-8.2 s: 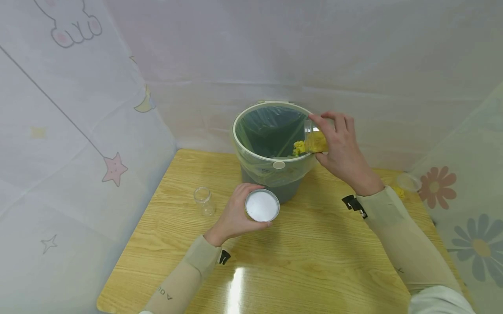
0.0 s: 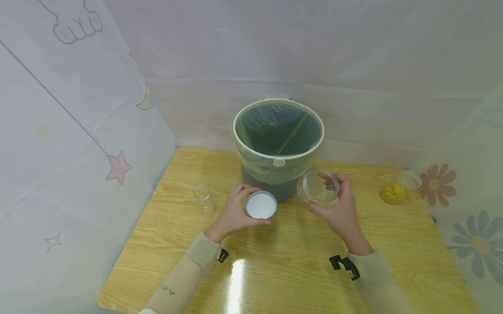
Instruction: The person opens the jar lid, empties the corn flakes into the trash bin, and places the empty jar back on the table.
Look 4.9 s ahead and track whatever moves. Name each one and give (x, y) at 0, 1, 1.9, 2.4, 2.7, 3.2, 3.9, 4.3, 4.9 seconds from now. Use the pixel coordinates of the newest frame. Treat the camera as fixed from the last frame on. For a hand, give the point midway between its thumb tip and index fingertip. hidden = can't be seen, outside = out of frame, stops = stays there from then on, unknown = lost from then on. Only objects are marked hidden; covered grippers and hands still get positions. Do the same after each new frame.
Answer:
short clear plastic jar: (318, 188) (299, 215) (296, 219) stops
silver jar lid with white lining: (261, 205) (261, 218) stops
left hand: (271, 208) (267, 219) (269, 223) (269, 222) (270, 221) (269, 216) (266, 220) (267, 223) (268, 224)
right hand: (324, 191) (308, 215) (305, 221) (304, 220) (307, 214) (351, 197) (419, 172) (426, 171) (426, 171)

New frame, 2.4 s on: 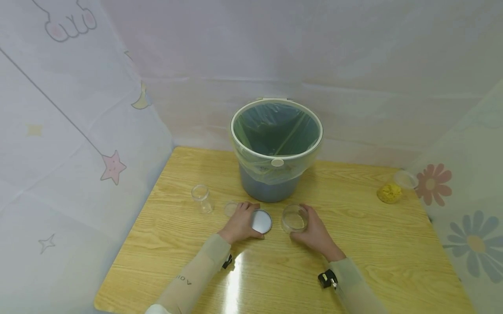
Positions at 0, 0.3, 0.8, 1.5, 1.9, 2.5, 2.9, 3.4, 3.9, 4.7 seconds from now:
tall clear container of corn flakes with translucent lid: (396, 188) (396, 188) (396, 188) (396, 188) (396, 188) (396, 188) (393, 188) (390, 190) (389, 180) (376, 166)
left hand: (268, 222) (268, 221) (267, 216) (264, 220) (265, 223) (266, 224) (267, 225) (267, 223) (268, 219) (275, 213)
right hand: (302, 220) (306, 214) (349, 197) (416, 172) (423, 170) (422, 171) (424, 170) (420, 171) (408, 168) (388, 154)

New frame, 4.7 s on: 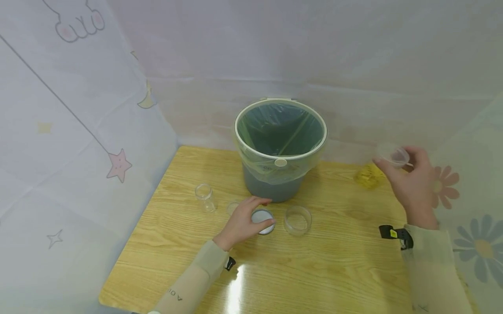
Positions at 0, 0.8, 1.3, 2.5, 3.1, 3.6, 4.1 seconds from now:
tall clear container of corn flakes with translucent lid: (380, 167) (336, 175) (295, 190) (277, 199) (277, 200) (278, 206) (280, 207)
left hand: (278, 213) (293, 209) (294, 205) (288, 203) (289, 208) (293, 218) (294, 221)
right hand: (394, 155) (347, 165) (299, 181) (273, 193) (274, 194) (273, 198) (279, 198)

